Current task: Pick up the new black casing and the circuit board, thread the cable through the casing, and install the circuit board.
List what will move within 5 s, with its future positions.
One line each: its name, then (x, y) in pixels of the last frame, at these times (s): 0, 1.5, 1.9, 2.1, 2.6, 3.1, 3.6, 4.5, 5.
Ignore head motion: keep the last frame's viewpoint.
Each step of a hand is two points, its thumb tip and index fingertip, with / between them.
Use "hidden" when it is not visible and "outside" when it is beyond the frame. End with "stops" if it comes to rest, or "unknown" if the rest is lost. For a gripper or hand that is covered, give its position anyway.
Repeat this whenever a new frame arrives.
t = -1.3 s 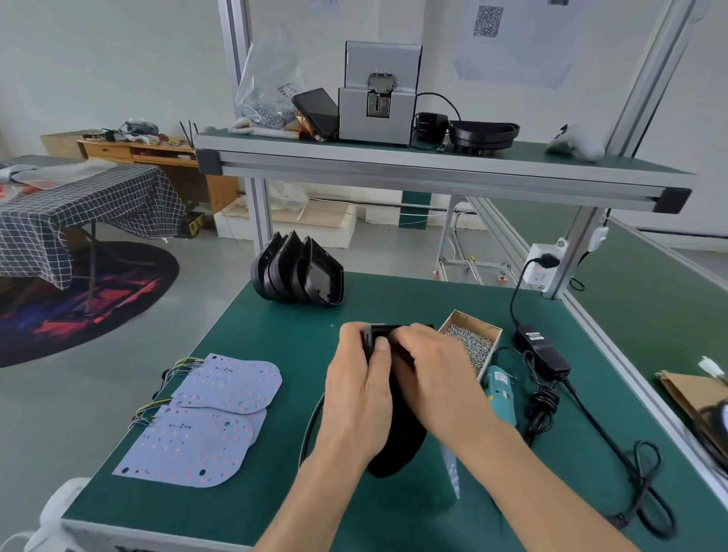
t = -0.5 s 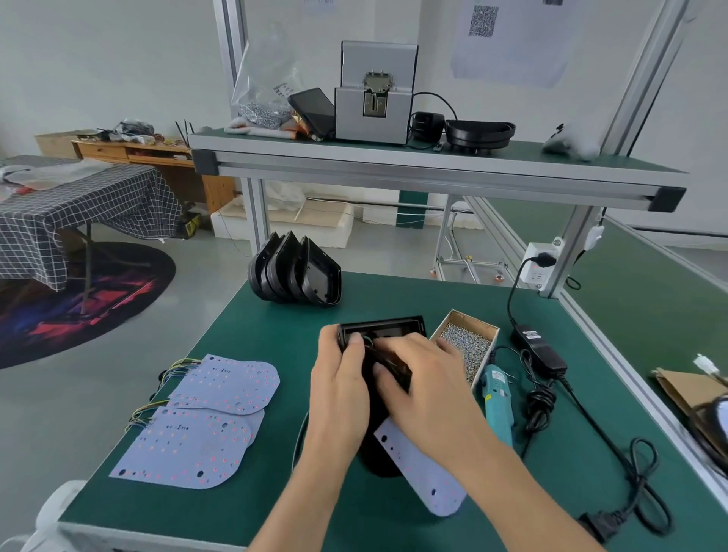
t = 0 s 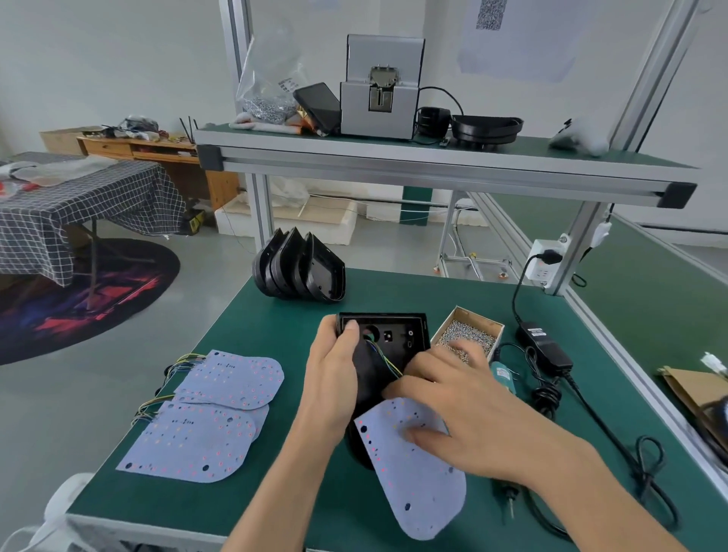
black plastic casing: (380, 381) (429, 402) (447, 401) (435, 411) (421, 407) (430, 448) (441, 441) (446, 440) (446, 445)
white LED circuit board: (412, 464) (424, 401) (442, 401) (431, 411) hidden hidden hidden hidden hidden
black cable with colored wires: hidden (343, 516) (346, 488) (350, 488) (333, 474) (323, 496) (359, 529) (385, 519) (400, 503)
left hand: (356, 324)/(367, 335) (396, 353)/(419, 359) (393, 363)/(405, 358) (391, 363)/(395, 373) (408, 336)/(406, 353) (420, 362)/(406, 386) (444, 350)/(438, 374) (443, 371)/(435, 400) (442, 359)/(440, 401)
right hand: (401, 428)/(384, 395) (436, 354)/(455, 311) (455, 357)/(459, 320) (446, 363)/(452, 329) (491, 385)/(463, 341) (424, 368)/(409, 363) (445, 380)/(437, 376) (445, 379)/(423, 368) (445, 379)/(433, 355)

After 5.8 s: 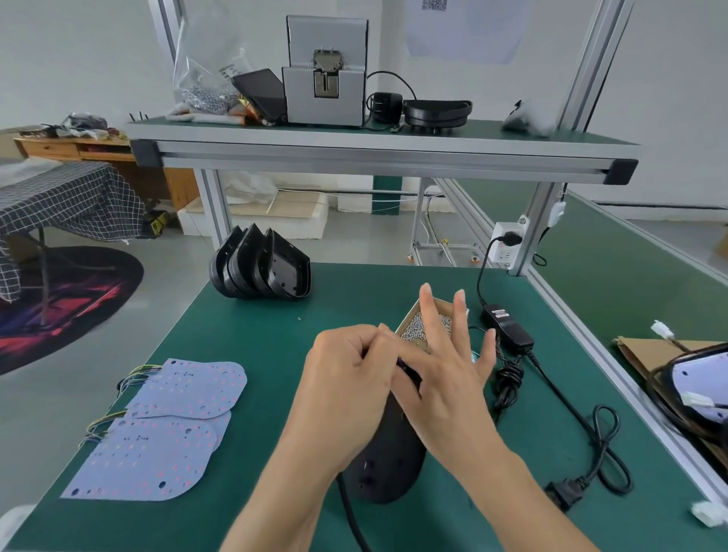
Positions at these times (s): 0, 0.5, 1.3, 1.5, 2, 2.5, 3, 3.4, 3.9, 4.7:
black plastic casing: (392, 432) (400, 424) (377, 429) (384, 417) (393, 412) (421, 399) (428, 400) (415, 405) (415, 413) (415, 417)
black cable with colored wires: (344, 499) (348, 498) (335, 490) (335, 492) (344, 454) (330, 448) (322, 482) (331, 496) (332, 506) (318, 515)
left hand: (385, 340)/(393, 393) (389, 343)/(385, 394) (379, 329)/(349, 362) (375, 337)/(355, 373) (361, 312)/(335, 348) (320, 321)/(337, 338) (379, 346)/(388, 324) (382, 351)/(384, 321) (380, 350)/(375, 318) (387, 362)/(388, 322)
right hand: (387, 357)/(375, 335) (392, 359)/(386, 327) (370, 366)/(369, 377) (375, 368)/(361, 348) (421, 385)/(398, 315) (447, 324)/(410, 300) (444, 307)/(398, 289) (437, 315)/(396, 294) (431, 313)/(392, 296) (444, 313)/(396, 294)

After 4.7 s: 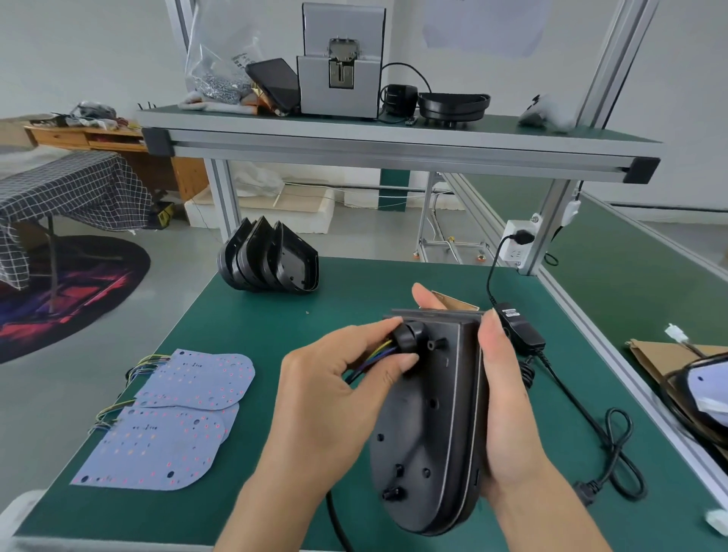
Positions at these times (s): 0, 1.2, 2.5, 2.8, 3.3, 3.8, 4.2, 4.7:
black plastic casing: (432, 415) (437, 406) (433, 410) (434, 412) (438, 419) (438, 423) (436, 432) (428, 455)
black cable with colored wires: (332, 512) (329, 507) (334, 519) (330, 516) (337, 533) (336, 519) (312, 534) (394, 401)
left hand: (403, 359)/(404, 318) (406, 356)/(412, 308) (407, 360)/(413, 345) (409, 362)/(416, 348) (413, 372)/(416, 341) (413, 368)/(403, 365) (391, 368)/(386, 395) (421, 390)/(395, 425)
right hand: (467, 310)/(413, 290) (446, 340)/(412, 286) unknown

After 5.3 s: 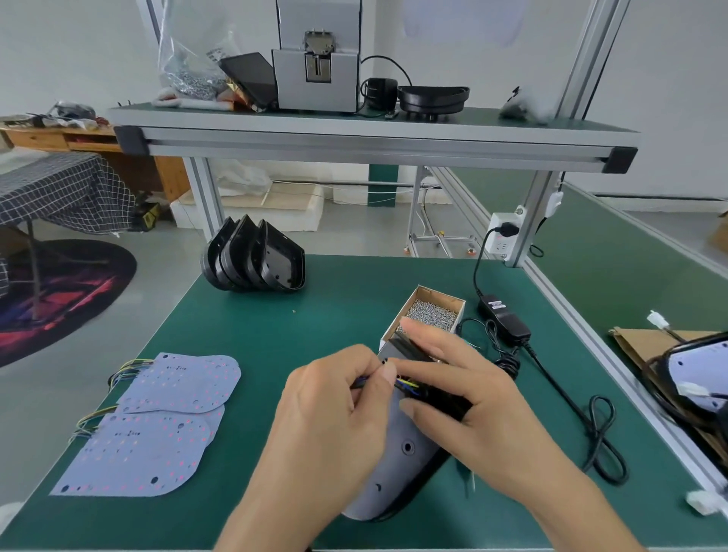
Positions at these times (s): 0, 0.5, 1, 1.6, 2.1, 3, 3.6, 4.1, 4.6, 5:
black plastic casing: (409, 438) (404, 445) (424, 418) (439, 416) (431, 430) (366, 426) (392, 427) (381, 425) (379, 425) (401, 417)
white LED circuit board: hidden hidden hidden hidden hidden (362, 429) (390, 427) (379, 426) (378, 425) (396, 419)
black cable with colored wires: (362, 382) (365, 389) (340, 508) (344, 539) (335, 539) (367, 547) (367, 551) outside outside (357, 545)
left hand: (392, 369)/(365, 411) (395, 374)/(368, 412) (389, 349)/(398, 388) (413, 384)/(409, 354) (421, 389)/(409, 359) (358, 358)/(370, 362) (350, 370)/(359, 354) (359, 357)/(353, 339) (361, 358)/(349, 346) (333, 333)/(366, 329)
right hand: (409, 401)/(386, 366) (407, 401)/(392, 367) (460, 387)/(430, 316) (476, 349)/(433, 306) (440, 364)/(408, 315) (385, 369)/(416, 302) (393, 351)/(412, 321) (386, 350)/(388, 332) (383, 352)/(381, 335) (407, 347)/(403, 338)

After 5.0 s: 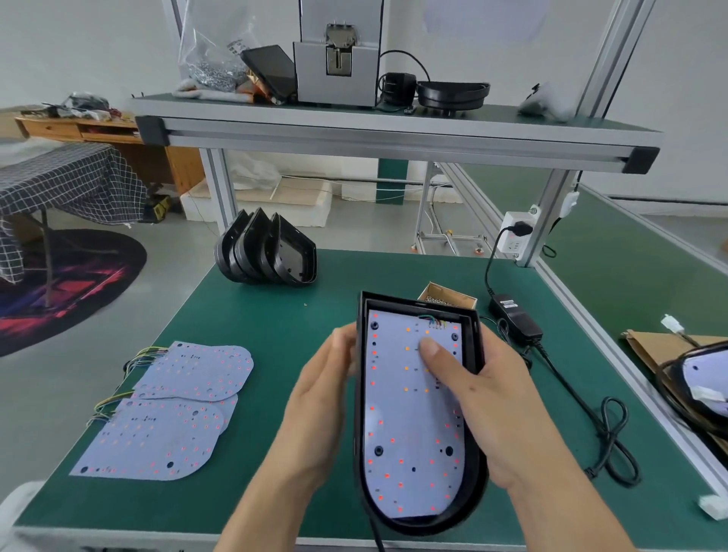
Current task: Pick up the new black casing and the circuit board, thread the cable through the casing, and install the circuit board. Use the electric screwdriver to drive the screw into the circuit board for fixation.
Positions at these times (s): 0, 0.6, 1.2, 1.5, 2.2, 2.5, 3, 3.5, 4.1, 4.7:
black plastic casing: (419, 410) (423, 407) (435, 429) (436, 431) (430, 381) (417, 377) (394, 404) (389, 397) stops
white LED circuit board: (414, 412) (420, 409) (433, 433) (433, 436) (426, 383) (414, 377) (394, 406) (387, 400) stops
black cable with colored wires: (375, 533) (387, 524) (381, 488) (372, 486) (388, 515) (389, 528) (392, 525) (334, 522) (332, 475) (332, 475)
teal electric screwdriver: hidden hidden hidden hidden hidden hidden (482, 367) (479, 381) (530, 372) (502, 407)
left hand: (354, 325)/(384, 323) (398, 363)/(387, 381) (399, 370)/(420, 373) (387, 374)/(408, 382) (327, 334)/(368, 324) (402, 398)/(402, 387) (384, 407)/(392, 397) (367, 397)/(354, 419) (376, 336)/(374, 343) (437, 339)/(446, 339)
right hand: (425, 341)/(422, 332) (429, 342)/(431, 326) (442, 356)/(430, 344) (442, 364)/(430, 347) (442, 322)/(446, 306) (430, 322)/(437, 306) (403, 353)/(405, 342) (465, 378)/(490, 385) (521, 357)/(497, 346) (480, 398)/(461, 379)

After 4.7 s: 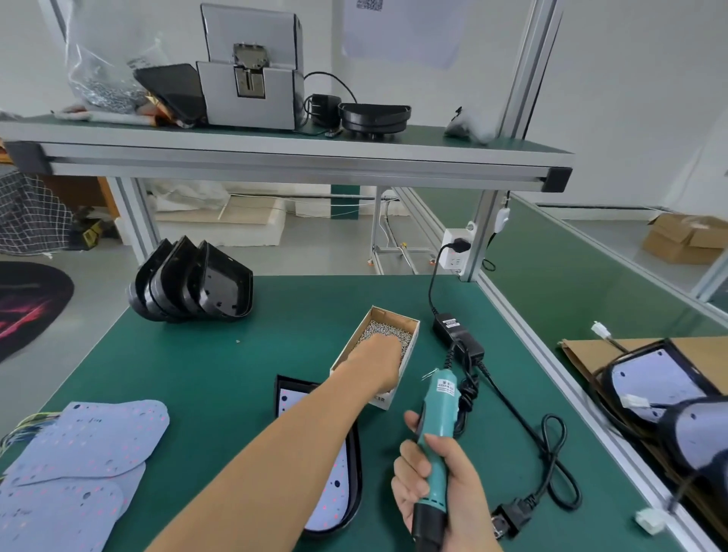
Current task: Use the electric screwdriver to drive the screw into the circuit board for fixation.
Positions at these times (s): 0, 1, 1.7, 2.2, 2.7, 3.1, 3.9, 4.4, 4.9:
black plastic casing: (332, 461) (332, 461) (332, 461) (332, 461) (332, 461) (332, 461) (332, 461) (317, 446) (316, 447)
white LED circuit board: (330, 469) (330, 469) (330, 469) (330, 469) (330, 469) (330, 469) (330, 469) (311, 456) (309, 458)
teal electric screwdriver: (437, 450) (441, 447) (455, 395) (462, 409) (467, 429) (461, 429) (446, 424) (447, 416) (417, 424)
small silver screw: hidden hidden hidden (330, 461) (330, 477) (333, 489) (325, 486) (323, 486) (307, 510)
left hand: (379, 369)/(388, 368) (378, 350)/(377, 351) (305, 443)/(322, 451) (316, 466)/(333, 467) (315, 476)/(329, 482) (321, 477)/(334, 498) (323, 481)/(326, 479) (302, 476)/(283, 487) (291, 493)/(277, 499)
right hand: (417, 438)/(399, 416) (452, 415)/(411, 404) (457, 357)/(449, 352) (463, 362)/(451, 376) (459, 378)/(453, 398) (449, 381)/(446, 391) (444, 378)/(430, 378) (421, 382)/(413, 389) (379, 398)/(378, 402)

